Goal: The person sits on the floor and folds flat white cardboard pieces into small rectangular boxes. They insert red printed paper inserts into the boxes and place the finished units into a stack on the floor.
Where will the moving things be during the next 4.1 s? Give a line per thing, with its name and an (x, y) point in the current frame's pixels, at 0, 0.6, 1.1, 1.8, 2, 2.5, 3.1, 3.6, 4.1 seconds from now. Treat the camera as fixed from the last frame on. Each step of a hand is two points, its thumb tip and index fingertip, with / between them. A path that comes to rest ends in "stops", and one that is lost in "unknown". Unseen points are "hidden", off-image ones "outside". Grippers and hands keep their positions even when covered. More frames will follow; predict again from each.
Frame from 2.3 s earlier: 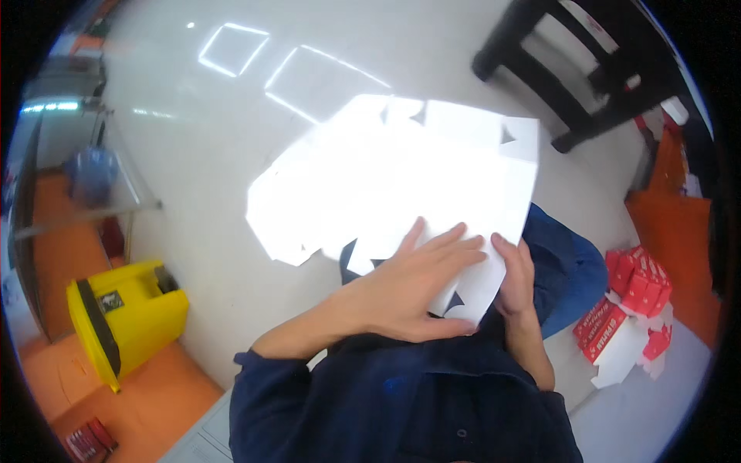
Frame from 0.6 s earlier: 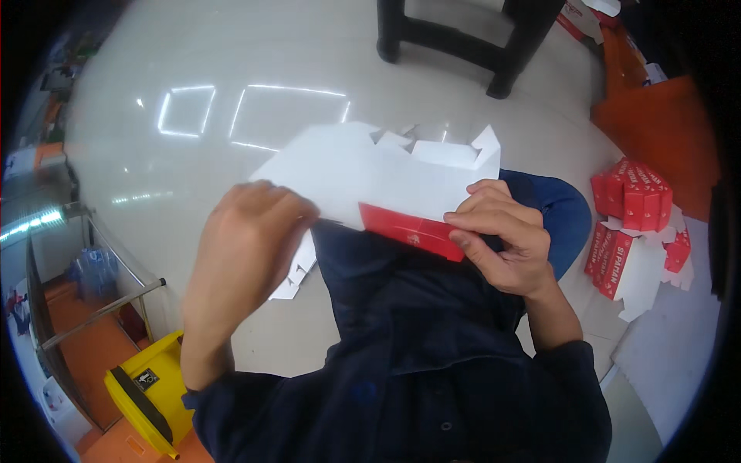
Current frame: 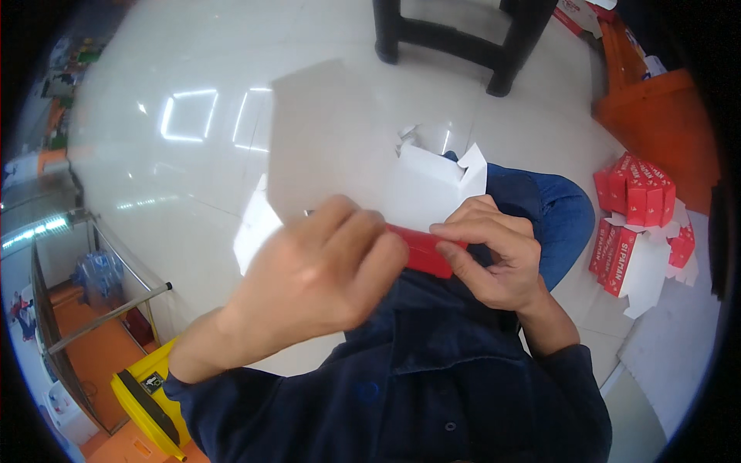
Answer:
red and white cardboard box: (376, 185) (373, 189) (374, 191) (422, 196) (443, 207) (441, 197) (475, 173) (499, 221) (491, 210)
left hand: (362, 258)/(371, 251) (352, 249)/(366, 235) (365, 265)/(374, 256) (411, 240)/(455, 192) (415, 220)/(446, 174) (409, 222)/(439, 187) (398, 239)/(388, 195) (440, 261)/(449, 249) (412, 293)/(412, 286)
right hand: (443, 245)/(437, 232) (443, 247)/(431, 236) (435, 262)/(429, 253) (474, 240)/(470, 219) (469, 230)/(465, 207) (462, 230)/(454, 210) (556, 225)/(563, 192) (488, 289)/(483, 285) (485, 257)/(487, 255)

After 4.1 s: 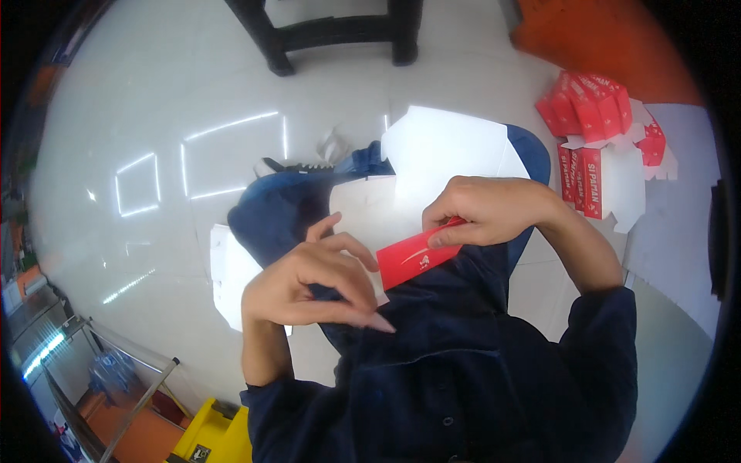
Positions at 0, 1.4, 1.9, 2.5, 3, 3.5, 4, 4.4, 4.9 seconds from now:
red and white cardboard box: (423, 197) (385, 190) (388, 207) (417, 136) (634, 196) (614, 190) (631, 172) (628, 182) (635, 193)
red and white cardboard box: (234, 275) (234, 275) (234, 275) (234, 275) (234, 275) (234, 275) (234, 275) (233, 289) (193, 318)
left hand: (367, 314)/(364, 307) (346, 227)/(339, 232) (365, 227)/(355, 234) (393, 232)/(396, 219) (338, 183)/(318, 134) (291, 294)/(273, 276) (299, 288)/(283, 284) (294, 280)/(284, 275) (206, 311)/(209, 305)
right hand: (435, 247)/(438, 241) (449, 227)/(444, 192) (415, 231)/(418, 196) (404, 259)/(403, 216) (602, 239)/(625, 227) (598, 229)/(626, 216) (613, 207)/(629, 203) (610, 218)/(629, 213) (580, 179)/(595, 173)

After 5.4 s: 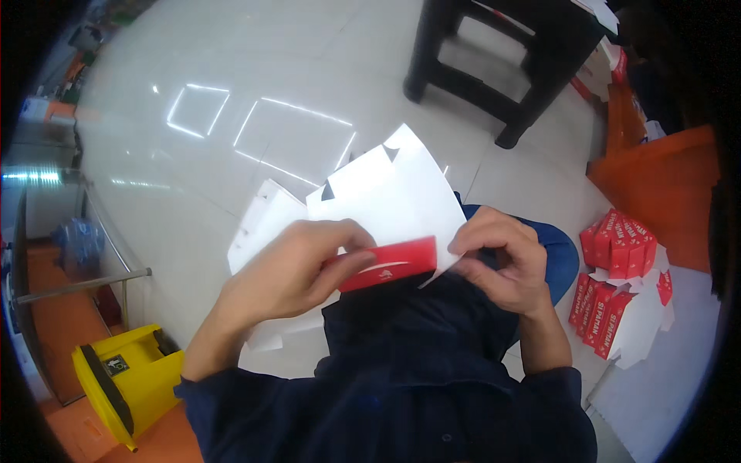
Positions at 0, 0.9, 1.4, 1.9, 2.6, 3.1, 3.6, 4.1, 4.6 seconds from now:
red and white cardboard box: (382, 220) (473, 219) (535, 129) (521, 142) (542, 188) (536, 203) (513, 253) (505, 257) (476, 239)
left hand: (361, 263)/(365, 255) (293, 260)/(306, 246) (368, 131)/(387, 119) (423, 183)/(427, 183) (448, 240)/(503, 187) (433, 225)/(400, 137) (417, 317)/(421, 312) (450, 282)/(453, 273) (427, 253)/(422, 256)
right hand: (450, 266)/(457, 246) (486, 243)/(487, 224) (555, 229)/(567, 214) (507, 229)/(508, 217) (501, 235)/(500, 199) (551, 261)/(552, 251) (485, 295)/(485, 293) (477, 300)/(471, 280) (504, 266)/(504, 233)

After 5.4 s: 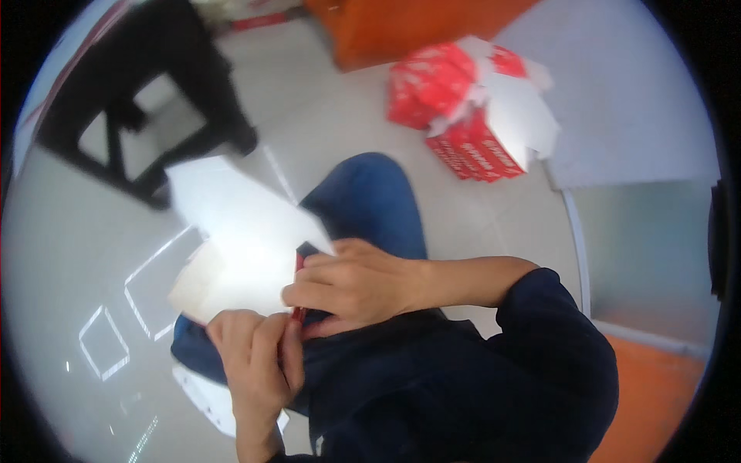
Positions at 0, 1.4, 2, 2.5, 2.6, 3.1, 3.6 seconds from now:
red and white cardboard box: (243, 249) (519, 129) stops
red and white cardboard box: (214, 399) (214, 399) (218, 414) (212, 423) (218, 417) (224, 406) (212, 428)
left hand: (295, 326)/(279, 315) (265, 380)/(254, 383) (233, 393)/(242, 395) (227, 402)/(232, 405) (241, 390)/(245, 394) (219, 350)/(225, 370) (223, 414)/(230, 413)
right hand: (315, 328)/(289, 293) (417, 188)/(423, 163) (418, 188)/(424, 165) (335, 242)/(329, 228) (336, 249)/(334, 241) (339, 251)/(341, 248) (334, 255)/(336, 252)

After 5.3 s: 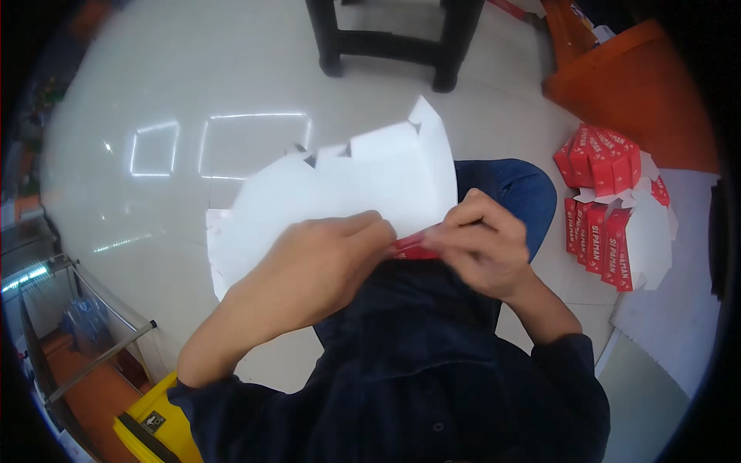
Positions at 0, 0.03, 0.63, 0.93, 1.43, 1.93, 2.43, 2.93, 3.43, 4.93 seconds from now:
red and white cardboard box: (347, 203) (346, 202) (368, 189) (367, 168) (378, 196) (399, 186) (458, 166) (440, 217) (441, 210) (409, 211)
left hand: (377, 253)/(374, 247) (376, 253)/(373, 247) (321, 222)/(318, 222) (334, 219)/(332, 219) (352, 257)/(364, 238) (367, 232)/(392, 189) (365, 222)/(325, 152) (380, 304)/(379, 297) (405, 249)/(403, 230) (380, 229)/(376, 237)
right hand: (434, 247)/(436, 232) (428, 249)/(429, 233) (436, 236)/(433, 223) (426, 236)/(425, 224) (419, 244)/(413, 233) (409, 251)/(410, 192) (500, 241)/(499, 228) (449, 269)/(452, 265) (439, 252)/(424, 240) (425, 246)/(429, 218)

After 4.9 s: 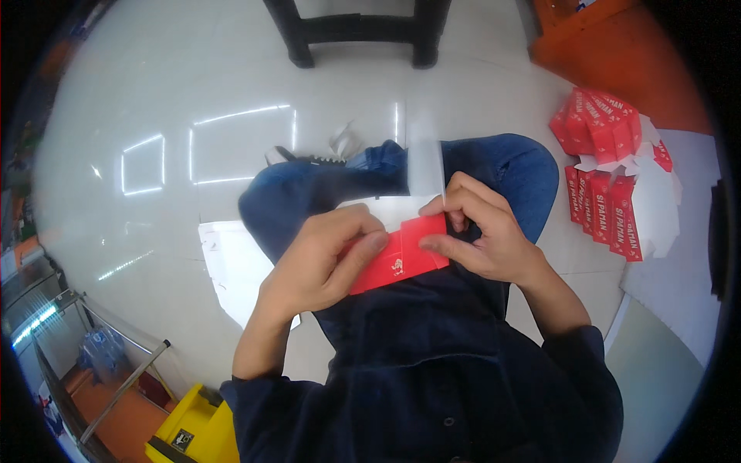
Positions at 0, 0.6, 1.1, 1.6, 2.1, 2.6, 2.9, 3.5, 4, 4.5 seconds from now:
red and white cardboard box: (399, 226) (412, 188) (373, 212) (557, 129) (652, 209) stops
red and white cardboard box: (235, 272) (235, 272) (235, 272) (235, 272) (235, 272) (191, 305) (214, 274) (300, 218) (320, 238) (296, 174)
left hand: (372, 236)/(370, 244) (376, 236)/(371, 237) (373, 245)/(368, 247) (399, 218)/(358, 135) (237, 244)/(224, 237) (256, 277)/(258, 279) (231, 292)/(237, 293) (302, 319)/(314, 291) (295, 332)/(297, 278) (246, 261)/(230, 275)
right hand: (424, 247)/(425, 217) (428, 219)/(452, 204) (401, 242)/(411, 233) (545, 223)/(574, 204) (655, 265)/(670, 252) (528, 183)/(542, 165) (366, 212)/(359, 158) (352, 273)/(330, 257) (371, 272)/(352, 258) (387, 239)/(381, 232)

